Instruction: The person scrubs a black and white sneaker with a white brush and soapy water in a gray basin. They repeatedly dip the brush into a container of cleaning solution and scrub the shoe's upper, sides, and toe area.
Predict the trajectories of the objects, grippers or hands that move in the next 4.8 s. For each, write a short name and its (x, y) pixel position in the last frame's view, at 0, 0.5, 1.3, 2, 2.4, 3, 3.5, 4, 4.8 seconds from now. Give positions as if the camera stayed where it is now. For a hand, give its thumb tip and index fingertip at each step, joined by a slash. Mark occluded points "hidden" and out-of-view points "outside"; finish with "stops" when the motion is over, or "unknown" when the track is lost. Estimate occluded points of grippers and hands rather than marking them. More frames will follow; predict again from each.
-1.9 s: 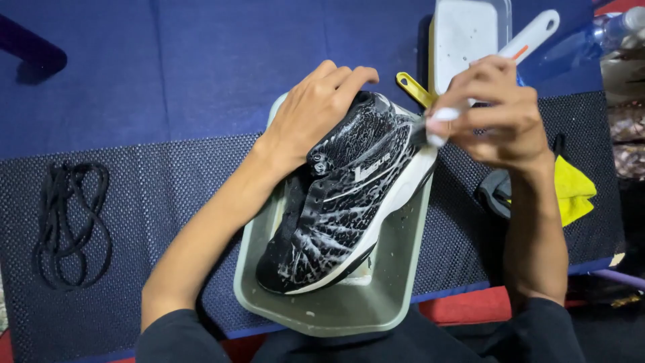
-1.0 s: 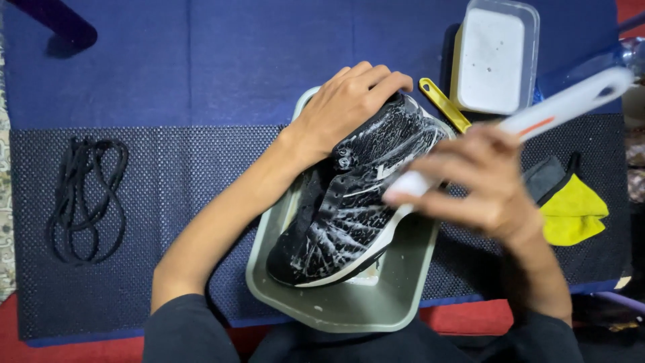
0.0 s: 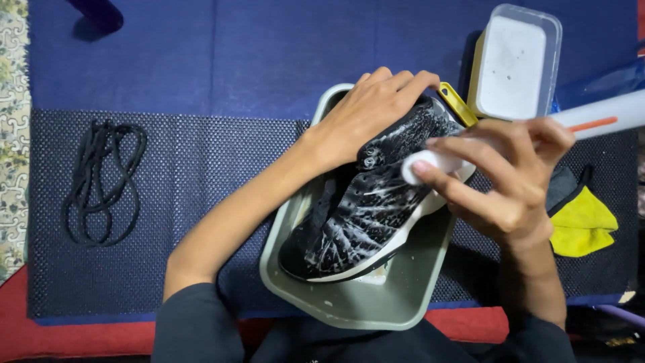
white scrub brush with orange stripe: (524, 139) (514, 132) (464, 145) (485, 84) (501, 68) (479, 89) (491, 100) (503, 108) (541, 129)
left hand: (408, 129)/(437, 87) (428, 140)/(428, 100) (418, 120)/(426, 98) (418, 116)/(422, 93) (417, 126)/(420, 101) (399, 97)/(419, 82) (392, 102)/(417, 88) (405, 98)/(416, 91) (404, 100)/(412, 99)
right hand: (421, 161)/(416, 164) (411, 146)/(410, 152) (364, 178)/(350, 180) (384, 142)/(364, 141) (451, 93)/(441, 97) (435, 99)/(438, 71) (445, 119)/(453, 83) (446, 132)/(459, 105) (475, 160)/(462, 166)

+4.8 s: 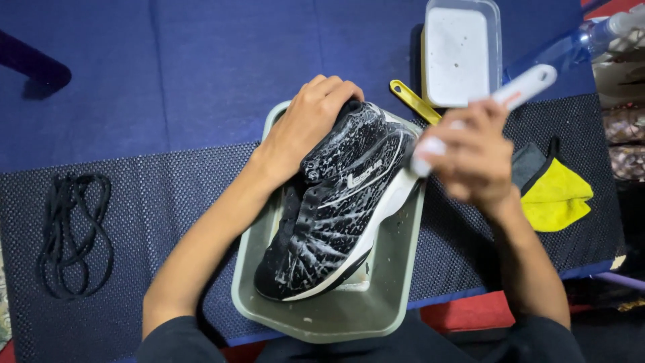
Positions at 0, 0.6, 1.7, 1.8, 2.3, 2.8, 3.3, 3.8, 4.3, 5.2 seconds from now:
white scrub brush with orange stripe: (481, 116) (480, 121) (461, 114) (463, 112) (452, 90) (445, 79) (407, 91) (414, 74) (414, 84) (490, 97)
left hand: (350, 106)/(357, 104) (350, 102)/(356, 102) (350, 104)/(356, 101) (350, 102)/(356, 101) (353, 103)/(360, 102) (342, 120)/(360, 101) (347, 121)/(363, 92) (367, 148)/(366, 98) (346, 112)/(362, 89) (338, 109)/(361, 95)
right hand: (426, 155)/(415, 163) (414, 158)/(403, 171) (399, 165)/(382, 174) (394, 162)/(381, 173) (399, 154)/(377, 147) (378, 124)/(351, 135) (323, 144)/(300, 149) (375, 115)/(335, 116) (371, 132)/(376, 111) (493, 112)/(488, 87)

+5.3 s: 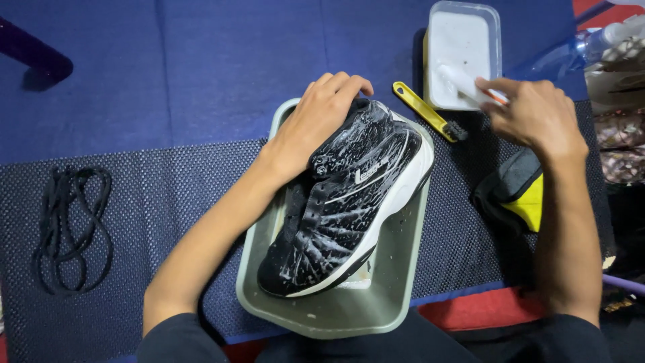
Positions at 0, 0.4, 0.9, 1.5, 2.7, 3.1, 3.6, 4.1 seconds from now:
white scrub brush with orange stripe: (489, 96) (472, 83) (474, 79) (481, 78) (510, 80) (530, 83) (493, 106) (530, 86)
right hand: (486, 105)/(482, 83) (458, 90)/(466, 78) (468, 84)/(470, 72) (474, 82)/(481, 69) (516, 97)/(522, 65) (551, 97)/(571, 70) (500, 110)/(511, 82) (559, 73)/(524, 78)

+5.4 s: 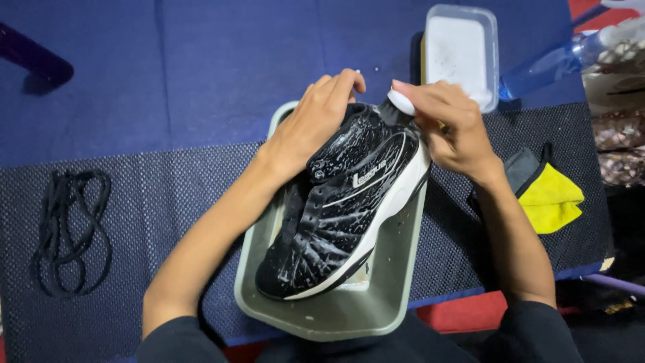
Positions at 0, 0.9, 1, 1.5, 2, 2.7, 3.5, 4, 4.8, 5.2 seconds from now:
white scrub brush with orange stripe: (435, 111) (450, 108) (461, 117) (470, 116) (474, 114) (473, 127) (467, 109) (469, 93) (451, 112) (434, 94)
right hand: (412, 114)/(395, 92) (434, 128)/(408, 115) (435, 136)/(412, 130) (446, 145)/(421, 155) (451, 167)/(419, 161) (423, 171)/(403, 180) (416, 155)/(400, 161) (415, 136)/(401, 135) (409, 144)/(398, 150) (397, 125)/(384, 117)

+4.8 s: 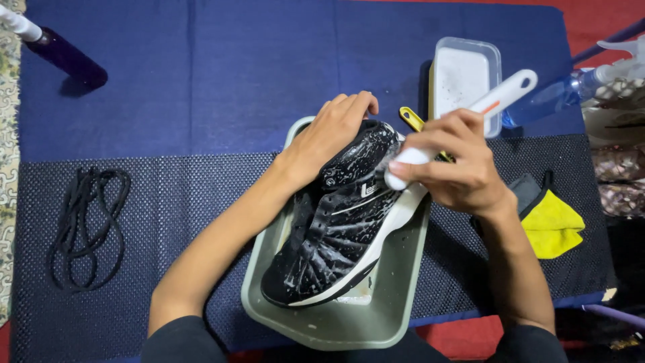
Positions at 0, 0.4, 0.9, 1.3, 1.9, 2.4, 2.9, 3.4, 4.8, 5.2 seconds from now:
white scrub brush with orange stripe: (459, 129) (444, 112) (429, 98) (437, 118) (456, 132) (475, 142) (444, 120) (441, 75) (411, 140) (411, 150)
left hand: (358, 123)/(371, 116) (359, 124)/(372, 117) (371, 131)/(373, 100) (366, 135)/(371, 87) (359, 129)/(371, 87) (347, 126)/(370, 90) (360, 127)/(369, 94) (385, 142)/(368, 88) (359, 107)/(372, 97) (360, 112)/(372, 98)
right hand: (417, 157)/(406, 163) (407, 139)/(395, 131) (387, 123)/(382, 98) (397, 116)/(385, 93) (414, 139)/(409, 107) (429, 150)/(422, 120) (401, 137)/(385, 121) (408, 116)/(367, 112) (331, 176)/(305, 182) (312, 191)/(352, 198)

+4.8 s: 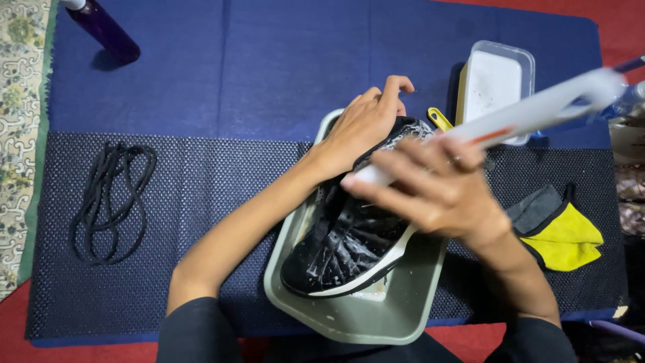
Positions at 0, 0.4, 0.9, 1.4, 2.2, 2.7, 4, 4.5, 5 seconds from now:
white scrub brush with orange stripe: (464, 140) (463, 150) (477, 151) (490, 134) (501, 141) (495, 177) (504, 171) (513, 164) (531, 158)
black and white sneaker: (367, 214) (366, 215) (367, 211) (372, 209) (372, 211) (370, 210) (374, 211) (375, 211) (380, 210)
right hand: (374, 170)/(349, 174) (353, 183)/(393, 193) (383, 183)/(410, 192) (419, 173)/(408, 177) (407, 173)/(406, 174) (397, 190)/(389, 183) (438, 190)/(407, 182) (432, 185)/(420, 180) (464, 187)/(438, 192)

